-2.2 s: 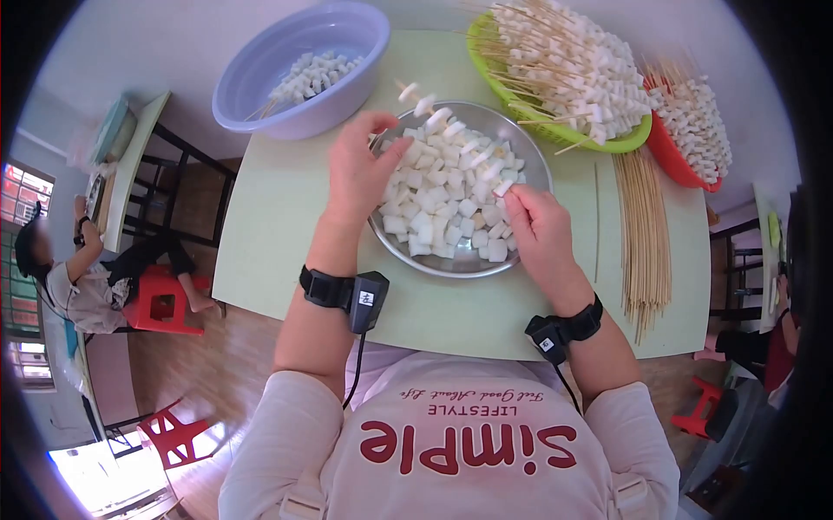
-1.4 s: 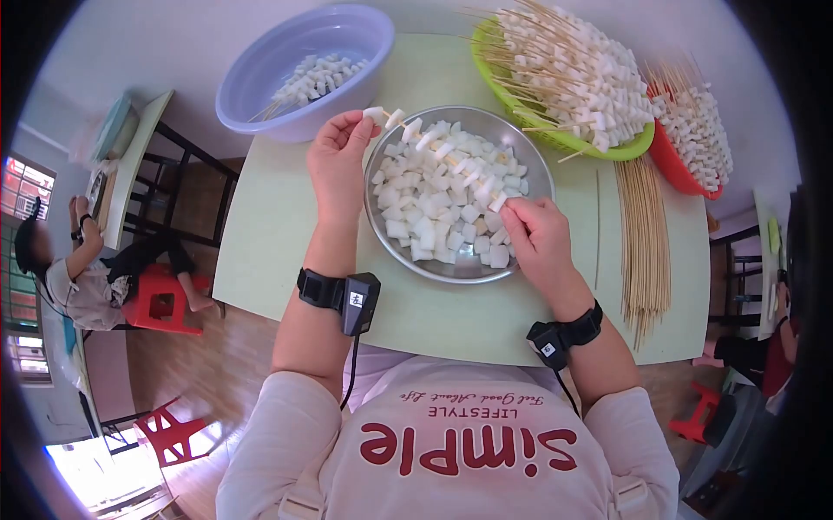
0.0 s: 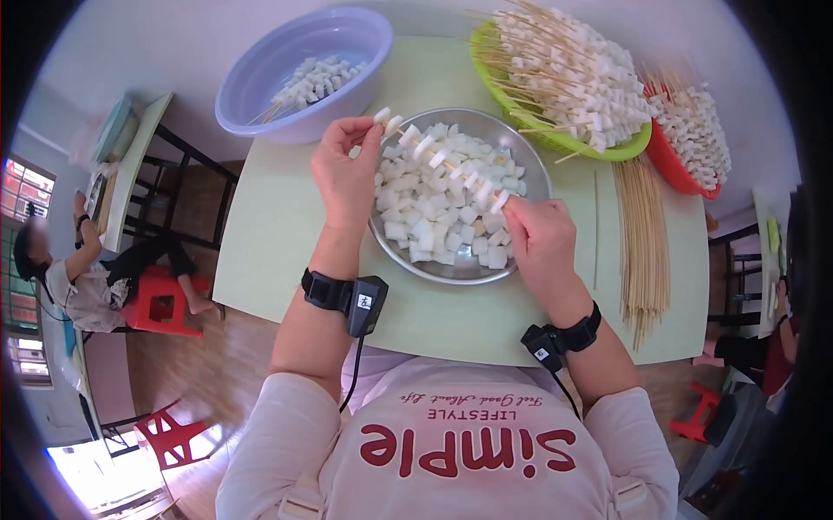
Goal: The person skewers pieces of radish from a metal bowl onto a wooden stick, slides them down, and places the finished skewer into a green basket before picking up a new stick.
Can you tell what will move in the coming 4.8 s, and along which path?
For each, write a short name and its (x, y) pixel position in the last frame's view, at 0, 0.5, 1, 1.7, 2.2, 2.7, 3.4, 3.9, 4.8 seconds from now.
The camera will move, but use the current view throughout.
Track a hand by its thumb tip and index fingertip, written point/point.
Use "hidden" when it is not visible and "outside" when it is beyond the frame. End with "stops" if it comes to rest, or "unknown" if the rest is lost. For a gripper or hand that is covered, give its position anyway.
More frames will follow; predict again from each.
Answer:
wooden skewer full of radish pieces: (445, 161) (443, 162) (498, 102) (391, 27) (312, 83) stops
wooden skewer stick: (596, 229) (596, 229) (596, 229) (596, 229) (596, 229) (596, 229) (595, 215) (503, 201) (466, 177)
white radish piece: (381, 116) (383, 116) (458, 17) outside hidden hidden hidden hidden hidden
left hand: (376, 127)/(372, 122) (377, 130)/(372, 125) (497, 217)/(500, 191) (349, 91)/(353, 95) (271, 103)/(269, 98) (425, 148)/(420, 133) (439, 172)/(446, 151) (426, 145)/(425, 137) (420, 136)/(416, 129)
right hand: (507, 209)/(503, 207) (500, 213)/(498, 216) (532, 205)/(536, 167) (509, 222)/(553, 160) (507, 218)/(547, 158) (544, 204)/(554, 184) (599, 240)/(596, 210) (529, 255)/(521, 223) (483, 213)/(470, 180)

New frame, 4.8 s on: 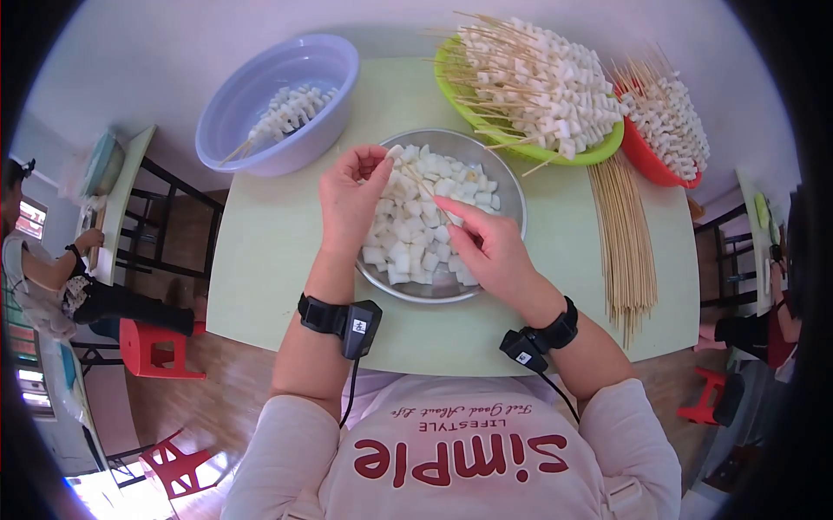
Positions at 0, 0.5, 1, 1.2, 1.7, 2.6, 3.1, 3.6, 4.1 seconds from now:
wooden skewer stick: (435, 199) (436, 198) (448, 184) (421, 176) (426, 173) (458, 167) (460, 153) (458, 148) (419, 187)
white radish piece: (394, 152) (401, 155) (448, 183) (392, 152) (426, 173) (461, 173) (467, 171) (468, 174) (438, 201)
left hand: (389, 161)/(385, 155) (394, 167)/(389, 157) (436, 194)/(433, 183) (389, 162)/(381, 155) (420, 184)/(414, 177) (431, 199)/(425, 184) (433, 208)/(429, 186) (435, 186)/(432, 178) (348, 141)/(348, 133)
right hand: (454, 232)/(438, 201) (458, 230)/(442, 203) (461, 213)/(459, 195) (462, 220)/(463, 218) (468, 215)/(466, 217) (471, 209)/(480, 211) (476, 207)/(480, 210) (476, 210)/(476, 211) (464, 224)/(458, 214)

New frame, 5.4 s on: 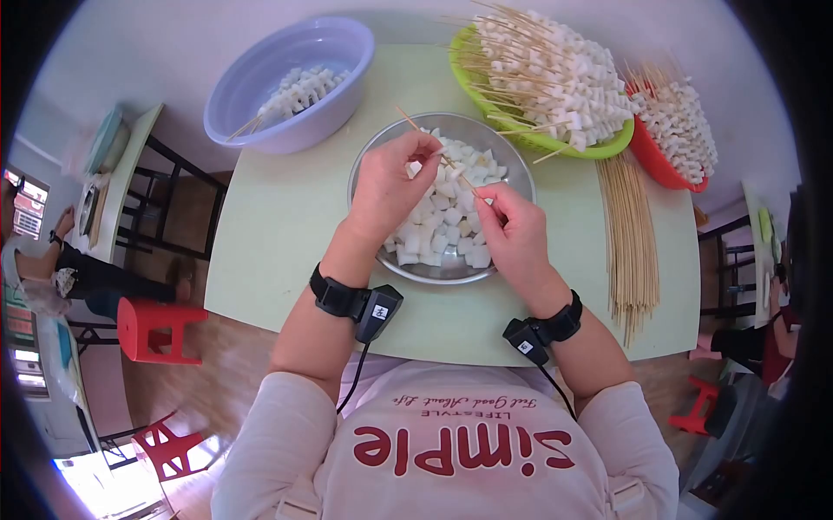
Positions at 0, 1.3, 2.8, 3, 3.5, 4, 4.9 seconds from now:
wooden skewer stick: (452, 166) (455, 153) (432, 172) (431, 172) (444, 167) (451, 165) (465, 148)
white radish piece: hidden (467, 165) (448, 185) (447, 185) (455, 178) (461, 175) (478, 163)
white radish piece: (440, 153) (453, 152) (432, 176) (433, 176) hidden hidden (467, 149)
white radish piece: hidden hidden (367, 119) (372, 118) (402, 129) (439, 147) (459, 136)
left hand: (435, 159)/(434, 147) (420, 195)/(419, 178) (367, 125)/(363, 118) (372, 125)/(368, 117) (396, 137)/(392, 128) (433, 157)/(428, 147) (442, 197)/(445, 181)

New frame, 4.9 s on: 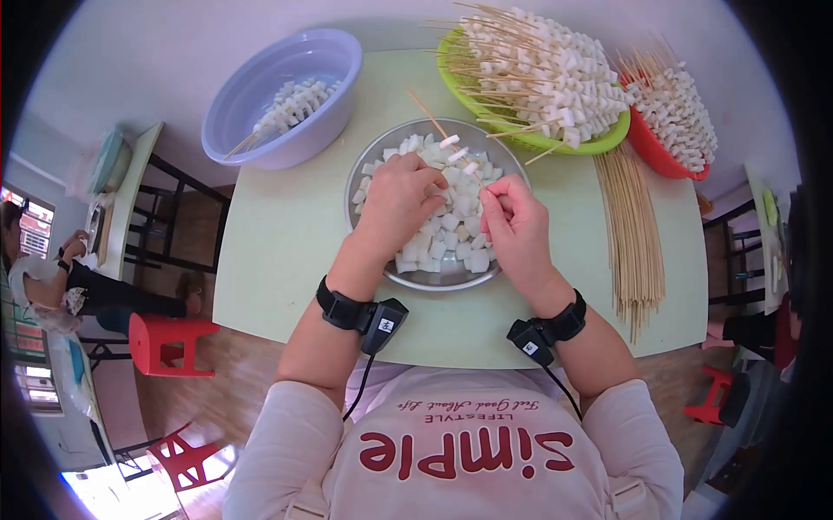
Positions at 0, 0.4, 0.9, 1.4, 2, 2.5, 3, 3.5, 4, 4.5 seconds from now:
wooden skewer stick: (457, 153) (456, 153) (427, 171) (425, 172) (434, 173) (441, 167) (448, 184) (448, 170) (448, 179) (461, 165)
white radish piece: (470, 168) (469, 170) (451, 190) (449, 192) (454, 191) (462, 187) hidden hidden hidden hidden
white radish piece: (458, 155) (457, 155) (436, 180) (434, 184) (441, 181) hidden hidden hidden hidden hidden
white radish piece: (449, 142) (448, 142) (424, 168) (423, 171) (431, 170) hidden hidden hidden hidden hidden
white radish piece: hidden hidden (357, 126) (357, 125) (373, 128) (421, 148) hidden hidden hidden (453, 149)
white radish piece: hidden hidden hidden hidden hidden hidden hidden (425, 151) (427, 153) (444, 133)
left hand: (438, 203)/(439, 187) (443, 192)/(438, 174) (360, 133)/(353, 124) (357, 131)/(351, 124) (371, 138)/(367, 128) (418, 160)/(410, 147) (416, 163)/(410, 154) (422, 163)/(416, 154) (427, 164)/(419, 156) (391, 148)/(389, 139)
right hand: (482, 197)/(488, 202) (482, 198)/(486, 203) (472, 212)/(478, 217) (470, 212)/(476, 217) (475, 211)/(481, 215) (474, 207)/(482, 214) (470, 216)/(479, 216) (472, 214)/(483, 216) (469, 218)/(480, 220) (480, 206)/(487, 209)

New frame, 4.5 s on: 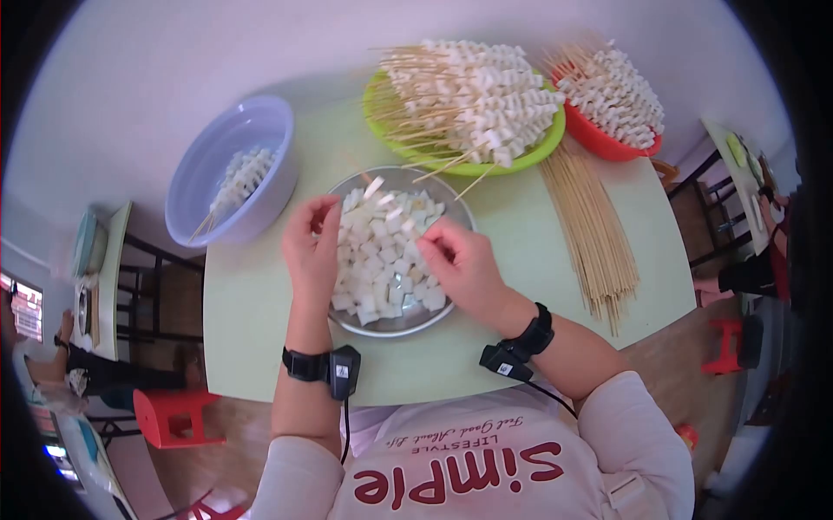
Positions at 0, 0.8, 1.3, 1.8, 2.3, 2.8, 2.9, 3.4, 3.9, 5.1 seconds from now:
wooden skewer stick: (396, 213) (374, 227) (371, 224) (374, 232) (372, 232) (372, 234) (373, 235) (384, 230) (380, 224) (624, 203)
white radish piece: (385, 199) (368, 223) (369, 223) hidden hidden hidden hidden hidden hidden hidden
white radish piece: (374, 186) (353, 215) (354, 215) (352, 221) (352, 222) (352, 224) (353, 225) hidden hidden hidden
white radish piece: hidden (315, 198) (297, 197) (308, 197) (310, 197) (311, 197) (313, 197) (351, 202) (350, 199) hidden
left hand: (330, 210)/(327, 201) (311, 204)/(310, 197) (301, 200)/(300, 188) (307, 204)/(302, 197) (305, 204)/(300, 197) (307, 203)/(303, 199) (309, 204)/(305, 198) (344, 210)/(338, 202) (344, 209)/(339, 198) (341, 217)/(338, 209)
right hand: (422, 248)/(429, 249) (413, 254)/(424, 258) (414, 254)/(425, 257) (413, 259)/(422, 258) (413, 259)/(422, 261) (415, 260)/(422, 261) (415, 259)/(422, 260) (416, 254)/(427, 255) (415, 252)/(423, 253) (624, 243)/(622, 250)

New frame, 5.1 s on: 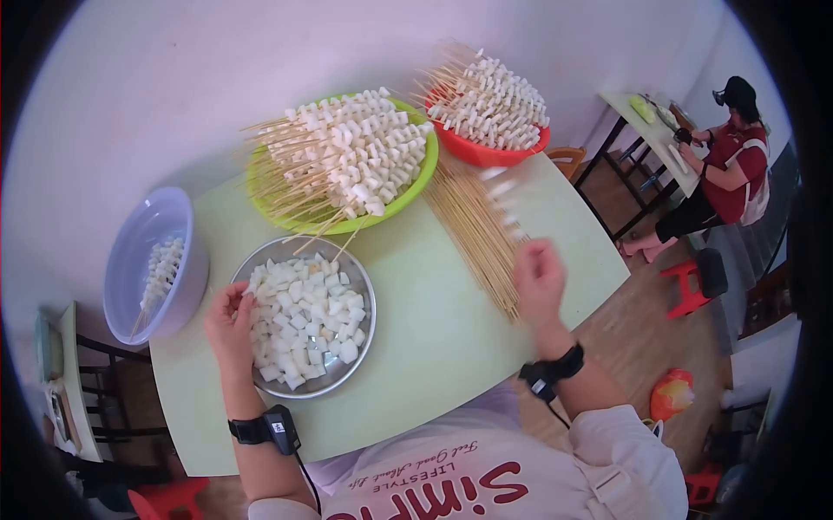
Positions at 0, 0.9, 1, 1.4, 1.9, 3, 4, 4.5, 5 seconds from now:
wooden skewer stick: (509, 212) (273, 294) (273, 295) (272, 298) (272, 300) (282, 297) (283, 285) (274, 299) (275, 300)
white radish piece: (249, 289) (216, 283) (215, 283) (216, 282) (221, 284) (243, 284) (242, 270) hidden hidden
white radish piece: hidden hidden hidden hidden hidden hidden (250, 283) (220, 284) (225, 283)
left hand: (249, 296)/(245, 288) (218, 290)/(213, 284) (216, 290)/(213, 284) (220, 288)/(215, 286) (224, 291)/(218, 291) (245, 295)/(236, 294) (258, 295)/(256, 287) (222, 289)/(216, 282) (225, 289)/(220, 283)
right hand: (518, 251)/(518, 257) (316, 307)/(325, 306) (317, 308)/(325, 307) (316, 309)/(326, 308) (317, 312)/(325, 311) (316, 314)/(327, 314) (316, 305)/(327, 306) (313, 315)/(325, 315) (314, 316)/(324, 316)

